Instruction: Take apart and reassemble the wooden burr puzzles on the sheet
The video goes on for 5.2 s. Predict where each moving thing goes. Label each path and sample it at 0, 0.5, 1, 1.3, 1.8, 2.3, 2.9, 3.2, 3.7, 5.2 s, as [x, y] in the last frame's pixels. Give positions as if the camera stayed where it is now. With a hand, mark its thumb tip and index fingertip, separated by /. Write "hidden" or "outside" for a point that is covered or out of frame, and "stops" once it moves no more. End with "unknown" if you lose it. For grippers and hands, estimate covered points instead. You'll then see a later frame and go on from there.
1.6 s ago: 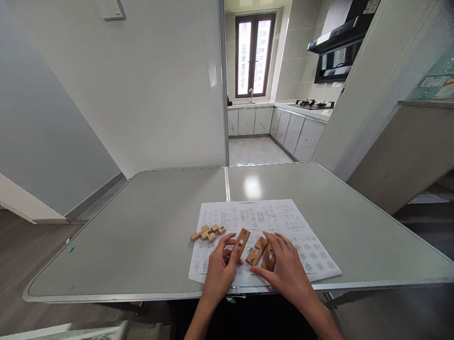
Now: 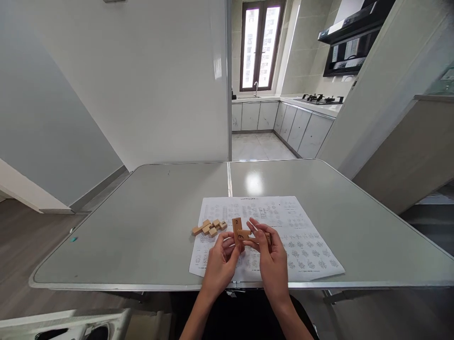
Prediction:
dark wooden slotted plank: [238, 233] [237, 233] [238, 236] [238, 236] [237, 235] [242, 237] [243, 238] [243, 239] [244, 238] [263, 247]
dark wooden notched plank: [250, 239] [250, 239] [250, 242] [250, 243] [250, 244] [242, 238] [240, 237] [239, 236] [239, 236] [249, 239]
dark wooden notched plank: [273, 247] [273, 247] [273, 247] [273, 247] [273, 247] [273, 247] [273, 247] [273, 247] [273, 247] [254, 256]
left hand: [242, 243]/[239, 237] [241, 245]/[235, 226] [240, 246]/[235, 227] [241, 247]/[235, 227] [239, 245]/[235, 227] [242, 250]/[240, 231] [243, 253]/[243, 234] [243, 251]/[246, 238] [244, 252]/[246, 239] [244, 259]/[256, 246]
right hand: [261, 230]/[256, 228] [259, 236]/[252, 232] [256, 241]/[254, 250] [251, 243]/[247, 246] [248, 246]/[245, 251] [247, 245]/[243, 253] [247, 247]/[243, 256] [246, 246]/[242, 255] [246, 247]/[242, 256] [263, 254]/[271, 239]

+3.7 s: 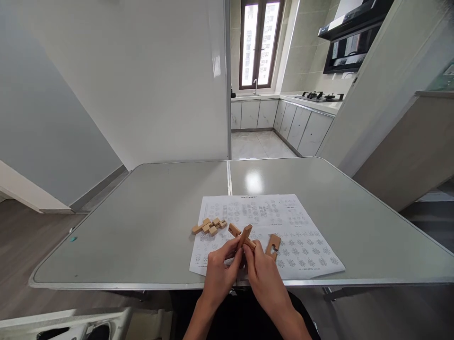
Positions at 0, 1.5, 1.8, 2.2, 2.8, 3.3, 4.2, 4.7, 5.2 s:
dark wooden slotted plank: [244, 237] [263, 245] [260, 246] [259, 251] [260, 251] [283, 210] [287, 202] stops
dark wooden notched plank: [238, 234] [248, 237] [250, 238] [248, 244] [249, 245] [285, 207] [287, 199] stops
dark wooden notched plank: [273, 246] [254, 255] [252, 253] [249, 258] [250, 257] [289, 213] [289, 204] stops
left hand: [243, 250]/[246, 237] [244, 258]/[256, 245] [245, 260]/[244, 243] [255, 271]/[242, 230] [252, 264]/[243, 232] [250, 261]/[247, 239] [250, 259]/[253, 250] stops
right hand: [245, 246]/[242, 255] [263, 252]/[271, 238] [253, 258]/[263, 239] [252, 264]/[262, 243] [253, 262]/[262, 244] [289, 211]/[295, 207] [281, 205]/[293, 195] [274, 231]/[274, 221] [262, 247]/[259, 250]

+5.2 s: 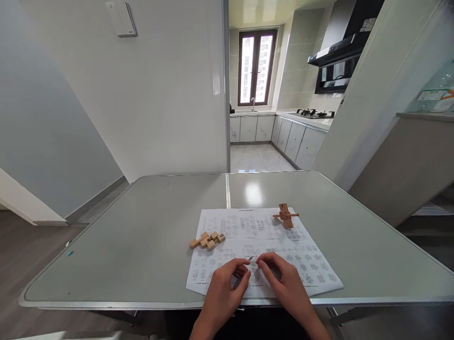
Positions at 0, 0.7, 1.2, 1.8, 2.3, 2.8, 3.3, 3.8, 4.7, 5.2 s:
light wooden notched block: [199, 240] [199, 240] [202, 237] [229, 250] [233, 254] [232, 253] [227, 252] [228, 249] [223, 247] [226, 251]
light wooden notched block: [209, 239] [209, 239] [210, 238] [239, 251] [244, 253] stops
light wooden notched block: [216, 242] [216, 242] [216, 241] [245, 255] [249, 259] [250, 260] [250, 264] [249, 265] [255, 259] [256, 258]
left hand: [250, 273]/[252, 265] [222, 256]/[224, 246] [211, 246]/[200, 229] [239, 261]/[228, 239] [243, 268]/[232, 240] [226, 260]/[228, 257] [223, 253]/[224, 246] [223, 248]/[223, 257] [218, 242]/[226, 264] [223, 246]/[235, 250]
right hand: [260, 262]/[257, 265] [261, 261]/[258, 266] [261, 261]/[258, 266] [259, 264]/[258, 249] [255, 271]/[252, 249] [260, 268]/[255, 251] [259, 268]/[254, 259] [258, 269]/[256, 265] [264, 261]/[263, 259] [264, 261]/[263, 258]

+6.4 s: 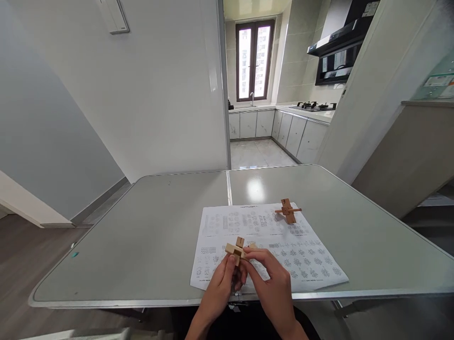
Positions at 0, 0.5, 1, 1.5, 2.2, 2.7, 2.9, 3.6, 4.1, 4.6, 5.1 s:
light wooden notched block: [252, 246] [252, 246] [252, 246] [246, 250] [255, 238] [254, 247] [248, 255] [240, 255] [238, 255] [239, 257] [239, 259]
light wooden notched block: [238, 251] [235, 254] [231, 254] [230, 255] [230, 254] [231, 255] [231, 255] [237, 260] [237, 264] [239, 266] [241, 265]
left hand: [237, 255]/[243, 273] [232, 255]/[235, 277] [229, 252]/[229, 272] [227, 253]/[229, 273] [227, 253]/[229, 272] [228, 253]/[230, 273] [230, 254]/[233, 273] [238, 261]/[242, 272] [240, 264]/[243, 265] [241, 268]/[245, 265] [239, 267]/[241, 269]
right hand: [247, 261]/[245, 261] [248, 270]/[240, 272] [246, 275]/[238, 274] [254, 252]/[250, 241] [265, 238]/[262, 234] [260, 247]/[251, 235] [253, 260]/[245, 243] [244, 267]/[240, 243] [243, 270]/[239, 262] [245, 273]/[245, 271] [246, 273]/[249, 277]

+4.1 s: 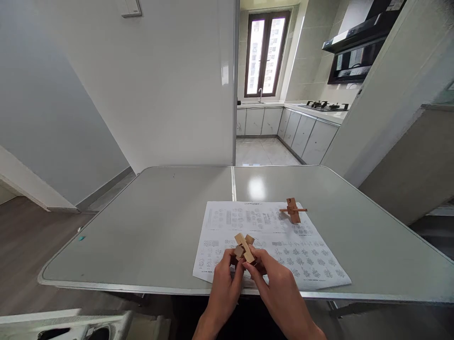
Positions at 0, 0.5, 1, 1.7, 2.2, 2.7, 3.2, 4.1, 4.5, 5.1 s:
light wooden notched block: [243, 248] [246, 249] [246, 251] [243, 249] [247, 253] [247, 251] [249, 251] [254, 252] [303, 228] [305, 224]
light wooden notched block: [245, 248] [246, 250] [246, 252] [242, 251] [245, 253] [242, 250] [246, 251] [254, 252] [301, 227] [305, 224]
light wooden notched block: [241, 257] [243, 259] [245, 259] [243, 253] [247, 258] [245, 255] [248, 255] [255, 256] [303, 230] [306, 226]
left hand: [244, 258]/[247, 259] [245, 261]/[249, 259] [243, 261]/[244, 263] [237, 252]/[239, 263] [238, 251]/[240, 262] [236, 251]/[239, 261] [239, 254]/[240, 263] [244, 256]/[246, 255] [249, 259]/[248, 251] [244, 253]/[247, 253]
right hand: [247, 263]/[243, 256] [249, 266]/[249, 264] [250, 266]/[253, 271] [260, 253]/[260, 240] [261, 250]/[256, 239] [245, 263]/[247, 269] [249, 261]/[252, 267] [258, 258]/[255, 253] [305, 234]/[309, 234] [295, 244]/[296, 245]

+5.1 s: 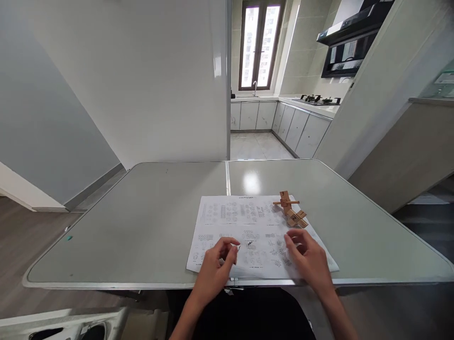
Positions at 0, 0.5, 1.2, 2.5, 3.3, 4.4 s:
left hand: [238, 247]/[240, 248] [212, 236]/[210, 241] [212, 237]/[211, 242] [211, 235]/[209, 241] stops
right hand: [287, 236]/[288, 237] [281, 240]/[280, 244] stops

